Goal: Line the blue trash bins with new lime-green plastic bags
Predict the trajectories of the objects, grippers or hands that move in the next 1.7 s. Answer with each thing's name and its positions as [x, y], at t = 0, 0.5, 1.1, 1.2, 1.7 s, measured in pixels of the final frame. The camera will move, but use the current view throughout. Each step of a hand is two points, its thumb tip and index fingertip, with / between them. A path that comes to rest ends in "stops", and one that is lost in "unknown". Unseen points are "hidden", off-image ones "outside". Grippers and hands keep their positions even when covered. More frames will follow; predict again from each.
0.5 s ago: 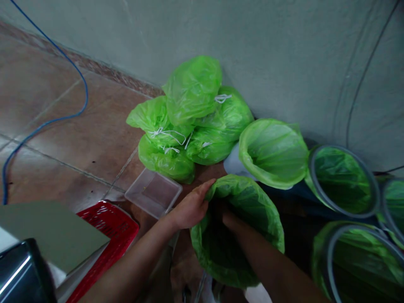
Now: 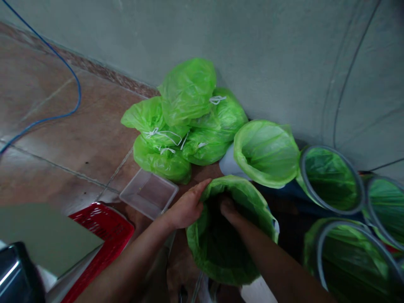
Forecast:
left hand: [200, 204]/[212, 180] [209, 202]/[211, 179] [256, 191]/[257, 193] [256, 189]/[253, 190] [252, 179]/[256, 176]

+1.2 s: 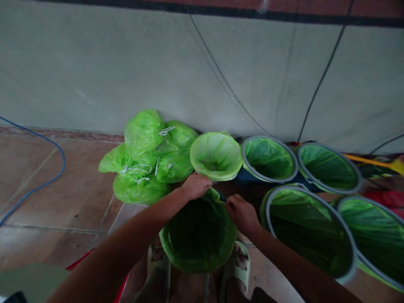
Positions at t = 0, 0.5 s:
left hand: [209, 187]/[210, 189] [204, 181]/[208, 177]
right hand: [227, 204]/[228, 208] [229, 198]/[225, 189]

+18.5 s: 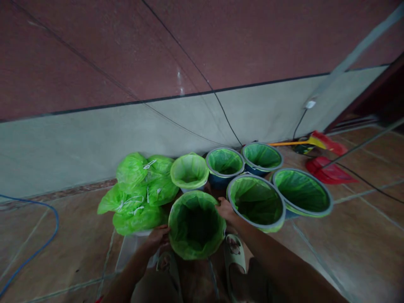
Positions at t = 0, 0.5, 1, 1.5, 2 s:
grey plastic bin rim ring: [256, 201] [257, 202] [259, 201] [193, 195] [194, 219]
left hand: [174, 228]/[173, 231] [167, 216]/[163, 217] [205, 214]/[202, 210] [158, 185]/[171, 188] [169, 200]/[168, 204]
right hand: [218, 208]/[218, 201] [231, 205]/[231, 201] [243, 207]/[238, 210] [209, 222]/[206, 224] [216, 202]/[219, 189]

